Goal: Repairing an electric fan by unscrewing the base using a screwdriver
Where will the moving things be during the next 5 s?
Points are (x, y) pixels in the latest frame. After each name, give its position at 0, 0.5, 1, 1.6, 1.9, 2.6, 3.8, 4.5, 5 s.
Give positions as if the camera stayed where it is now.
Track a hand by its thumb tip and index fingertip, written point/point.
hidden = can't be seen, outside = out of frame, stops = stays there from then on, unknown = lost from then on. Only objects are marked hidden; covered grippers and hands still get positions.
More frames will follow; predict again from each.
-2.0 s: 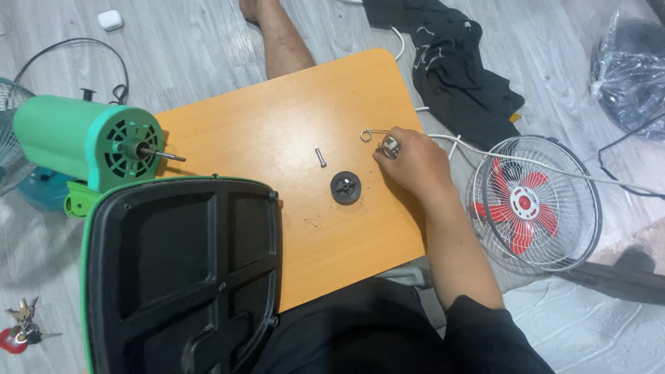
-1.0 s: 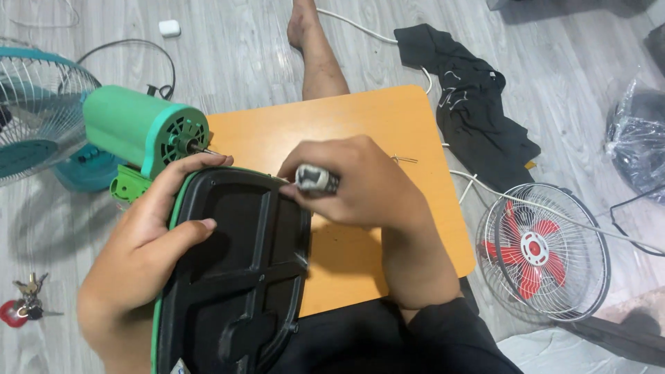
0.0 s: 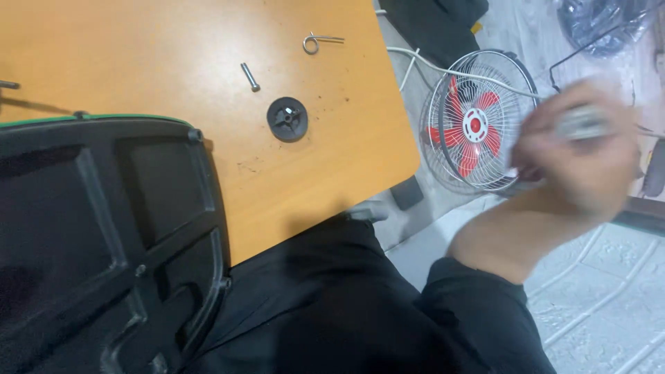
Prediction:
stars-and-stripes screwdriver: (577, 127) (366, 220) (367, 228) (398, 345) (122, 141) (114, 124) (145, 194) (126, 180) (108, 154)
green fan body with black base: hidden hidden (108, 249) (104, 270) (125, 270) (138, 266) (137, 281) stops
small black rubber foot with screw: hidden hidden hidden (306, 361) (37, 206) (30, 173) (34, 197) (42, 205) (41, 193)
right hand: (531, 150)/(539, 123) (370, 225)/(353, 210) (372, 235)/(362, 228) (330, 363)/(323, 373) (85, 231)/(65, 196) (54, 181)/(53, 159) (83, 209)/(63, 199) (68, 214)/(58, 198) (43, 210)/(29, 149)

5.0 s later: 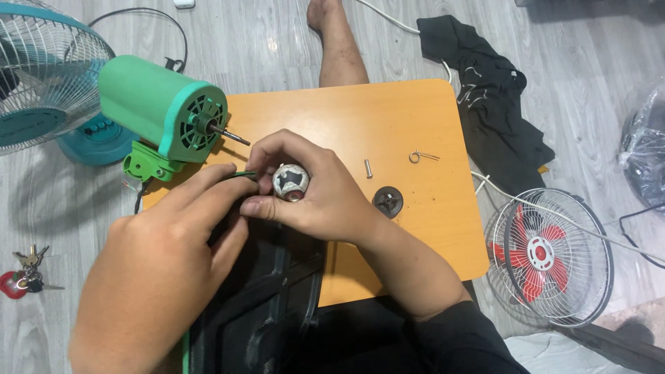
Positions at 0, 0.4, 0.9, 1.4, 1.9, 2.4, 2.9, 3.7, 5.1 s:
stars-and-stripes screwdriver: (291, 184) (443, 206) (488, 207) (441, 204) (437, 204) (432, 224) (420, 262) (423, 217) (428, 194)
small black rubber foot with screw: (247, 201) (249, 195) (245, 192) (246, 192) (245, 194) (245, 193) (241, 190) (240, 187) (245, 184)
left hand: (238, 220)/(243, 183) (238, 215)/(239, 180) (235, 210)/(235, 176) (234, 213)/(234, 176) (235, 212)/(234, 177) (237, 211)/(236, 176) (233, 208)/(232, 173) stops
right hand: (247, 211)/(255, 174) (590, 198)/(548, 207) outside/(633, 203) (663, 218)/(587, 202) (659, 222)/(580, 206) (645, 298)/(574, 237) (502, 336)/(528, 270) (506, 294)/(584, 236) (509, 217)/(577, 188)

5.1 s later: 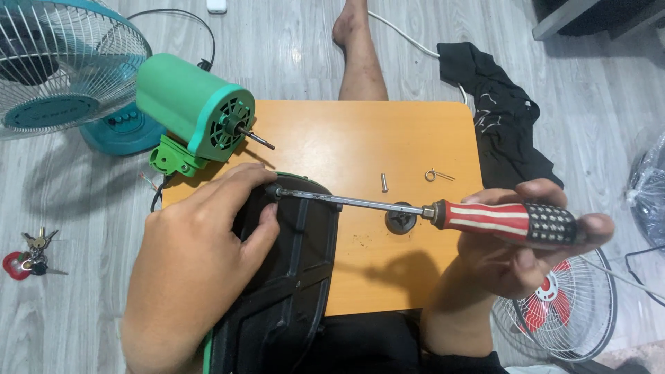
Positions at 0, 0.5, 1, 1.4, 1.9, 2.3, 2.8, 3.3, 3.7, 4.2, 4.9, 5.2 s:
stars-and-stripes screwdriver: (447, 215) (452, 229) (450, 220) (448, 220) (442, 229) (442, 218) (437, 220) (438, 228) (431, 227) (431, 232) (436, 217) (434, 211)
left hand: (264, 211)/(264, 176) (266, 212)/(266, 178) (262, 213)/(267, 178) (265, 211)/(264, 177) (261, 210)/(260, 177) (261, 213)/(255, 179) (256, 214)/(253, 176) (251, 211)/(248, 179) (248, 210)/(243, 179) (248, 212)/(247, 176) (237, 242)/(251, 152) (236, 246)/(269, 168)
right hand: (527, 245)/(597, 223) (560, 303)/(624, 244) (542, 274)/(614, 217) (537, 265)/(607, 234) (562, 303)/(567, 240) (559, 276)/(574, 211) (526, 264)/(584, 228) (521, 278)/(585, 243) (513, 275)/(569, 251) (523, 280)/(543, 237) (549, 254)/(566, 206) (519, 249)/(586, 213)

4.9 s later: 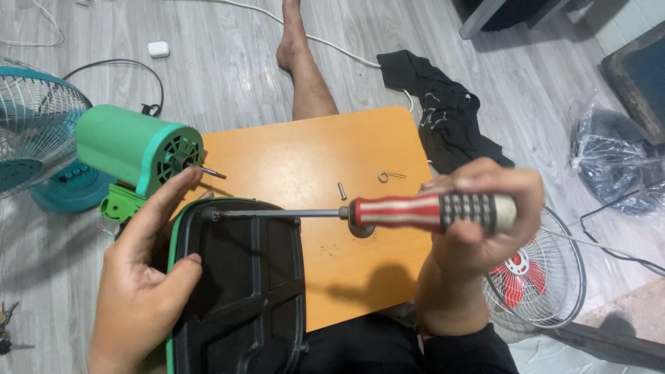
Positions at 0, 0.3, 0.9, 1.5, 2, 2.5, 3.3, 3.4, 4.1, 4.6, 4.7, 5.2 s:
stars-and-stripes screwdriver: (369, 212) (367, 207) (360, 212) (364, 206) (366, 204) (363, 194) (368, 198) (367, 211) (364, 191) (362, 192) (355, 197) (358, 212)
green fan body with black base: (237, 291) (237, 290) (238, 290) (240, 289) (239, 292) (243, 293) (240, 295) (240, 298) (238, 299) (240, 294) (239, 293) (238, 278)
left hand: (190, 269)/(193, 180) (189, 273)/(213, 192) (188, 270)/(225, 195) (188, 274)/(229, 197) (189, 281)/(228, 206) (191, 283)/(224, 207) (193, 283)/(227, 203) (193, 282)/(227, 202) (190, 286)/(220, 202) (195, 285)/(220, 202) (188, 289)/(213, 203) (187, 250)/(201, 207)
right hand: (462, 227)/(476, 183) (444, 228)/(487, 186) (438, 238)/(478, 209) (446, 229)/(484, 192) (439, 219)/(473, 182) (448, 182)/(438, 162) (441, 211)/(466, 230) (436, 227)/(440, 228) (443, 203)/(464, 159) (442, 197)/(469, 150) (431, 200)/(458, 159) (440, 234)/(445, 199)

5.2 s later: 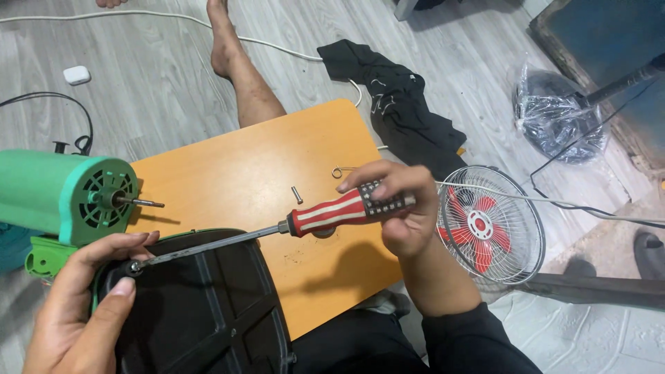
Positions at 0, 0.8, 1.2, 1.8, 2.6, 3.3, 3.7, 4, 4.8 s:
stars-and-stripes screwdriver: (299, 222) (296, 197) (305, 195) (299, 201) (301, 206) (307, 198) (294, 178) (294, 177) (276, 131)
green fan body with black base: (192, 310) (201, 331) (202, 329) (201, 331) (201, 331) (203, 323) (199, 314) (194, 300) (206, 278)
left hand: (127, 293)/(137, 243) (144, 303)/(153, 230) (148, 301)/(156, 226) (146, 301)/(154, 227) (146, 302)/(154, 228) (147, 300)/(154, 227) (152, 304)/(156, 229) (142, 286)/(159, 234) (122, 247)/(146, 231)
right hand: (384, 231)/(385, 194) (384, 173)/(385, 119) (372, 168)/(384, 126) (377, 185)/(394, 133) (381, 183)/(401, 155) (382, 164)/(396, 130) (370, 154)/(372, 101) (365, 172)/(388, 112) (349, 134)/(372, 108)

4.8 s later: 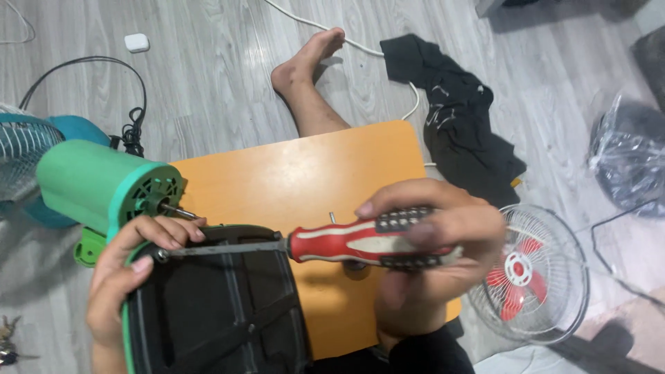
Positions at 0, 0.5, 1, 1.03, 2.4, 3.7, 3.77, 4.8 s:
stars-and-stripes screwdriver: (312, 245) (327, 239) (325, 229) (329, 231) (318, 266) (318, 223) stops
green fan body with black base: (213, 310) (195, 313) (173, 293) (172, 293) (173, 321) stops
left hand: (144, 266)/(169, 249) (168, 249)/(179, 258) (155, 220)/(169, 235) (154, 221)/(169, 235) (149, 227)/(179, 232) (150, 240)/(167, 237) (151, 235)/(167, 235) (161, 207)/(171, 229)
right hand: (387, 290)/(420, 238) (399, 266)/(437, 218) (404, 257)/(444, 214) (408, 258)/(449, 213) (383, 312)/(429, 280) (416, 268)/(441, 182) (424, 271)/(433, 177) (420, 252)/(424, 198)

